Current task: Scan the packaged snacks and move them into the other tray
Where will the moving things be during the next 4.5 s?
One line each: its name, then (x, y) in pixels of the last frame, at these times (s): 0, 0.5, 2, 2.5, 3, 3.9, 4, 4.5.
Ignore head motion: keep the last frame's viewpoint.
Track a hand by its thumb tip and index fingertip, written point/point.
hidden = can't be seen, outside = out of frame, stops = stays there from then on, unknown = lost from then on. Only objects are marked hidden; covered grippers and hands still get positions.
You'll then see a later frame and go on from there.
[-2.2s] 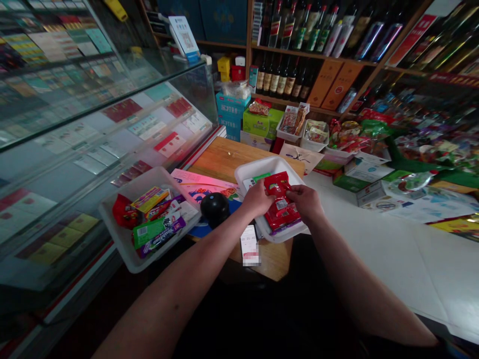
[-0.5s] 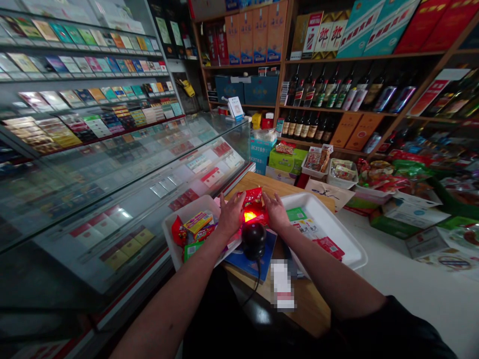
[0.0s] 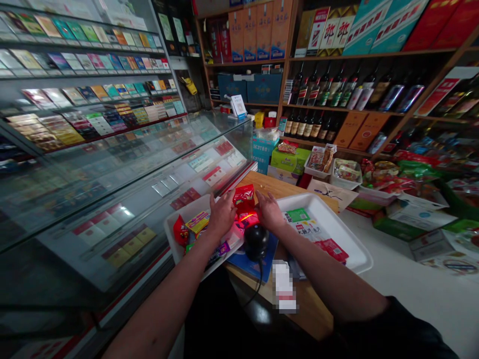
red snack packet: (245, 202) (213, 223) (198, 230) stops
red and white snack pouch: (322, 243) (322, 243) (325, 242) (310, 241) (316, 241) (268, 201) (263, 198) (250, 200)
left hand: (235, 208)/(235, 190) (205, 227)/(199, 209) (318, 243)/(316, 228) unknown
right hand: (257, 208)/(255, 191) (230, 227)/(223, 209) (332, 238)/(325, 231) (322, 236)/(320, 235) (329, 240)/(323, 242) (282, 202)/(277, 195) (278, 200)/(272, 191) (264, 202)/(258, 196)

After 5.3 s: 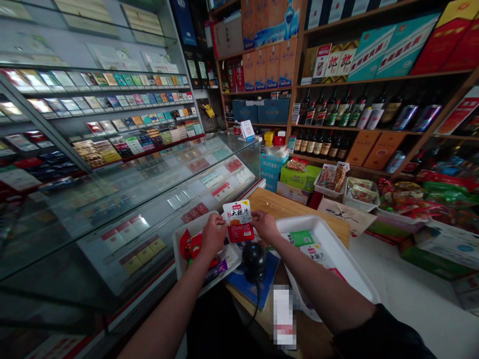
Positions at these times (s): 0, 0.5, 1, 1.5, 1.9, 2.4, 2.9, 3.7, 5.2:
red and white snack pouch: (239, 221) (212, 236) (206, 249) (213, 244) (207, 246) stops
red and white snack pouch: (323, 262) (323, 262) (323, 262) (323, 262) (323, 262) (323, 262) (323, 270) (319, 249) (250, 224)
left hand: (225, 223)/(223, 220) (196, 235)/(193, 231) (193, 248)/(188, 246) (218, 236)/(215, 229) (259, 236)/(257, 226) (311, 256)/(312, 246) (325, 271)/(322, 264) (308, 251)/(312, 250) (237, 229)/(237, 225)
right hand: (253, 222)/(249, 216) (226, 234)/(222, 227) (218, 241)/(216, 234) (230, 235)/(228, 227) (265, 229)/(263, 220) (317, 246)/(316, 241) (325, 261)/(328, 261) unknown

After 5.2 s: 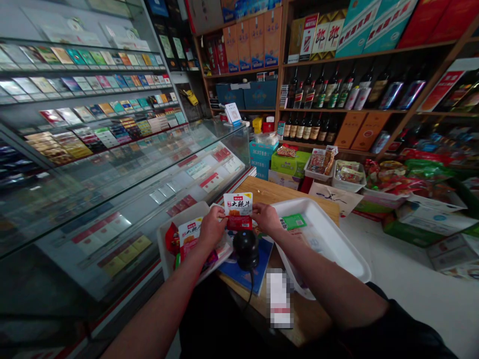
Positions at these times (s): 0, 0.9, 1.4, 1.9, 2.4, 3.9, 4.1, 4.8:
red and white snack pouch: (239, 211) (228, 207) (204, 224) (197, 240) (202, 232) (197, 223) stops
beige translucent snack packet: (302, 242) (302, 242) (302, 242) (302, 242) (302, 242) (305, 245) (307, 236) (283, 204)
left hand: (226, 218)/(224, 213) (213, 214)/(211, 211) (186, 229)/(182, 226) (177, 242)/(174, 242) (187, 236)/(185, 236) (306, 236)/(305, 234) (305, 237)/(303, 232) (272, 199)/(268, 194)
right hand: (253, 216)/(248, 211) (241, 210)/(237, 205) (216, 221)/(214, 214) (206, 231)/(205, 223) (215, 227)/(212, 221) (310, 242)/(308, 240) unknown

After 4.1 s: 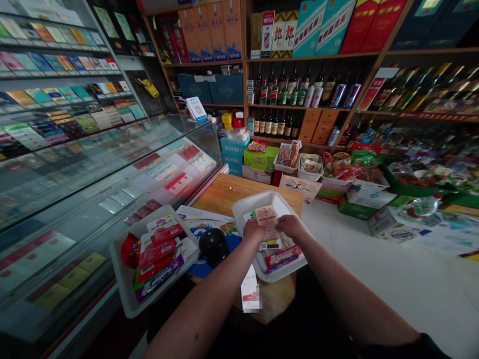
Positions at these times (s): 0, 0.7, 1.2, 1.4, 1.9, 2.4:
beige translucent snack packet: (269, 227) (241, 201) (209, 199) (205, 201) (202, 208) (196, 208)
left hand: (268, 228)/(267, 224) (234, 197)/(230, 193) (199, 196)/(197, 190) (195, 200)/(194, 194) (192, 206)/(191, 200) (188, 208)/(187, 203)

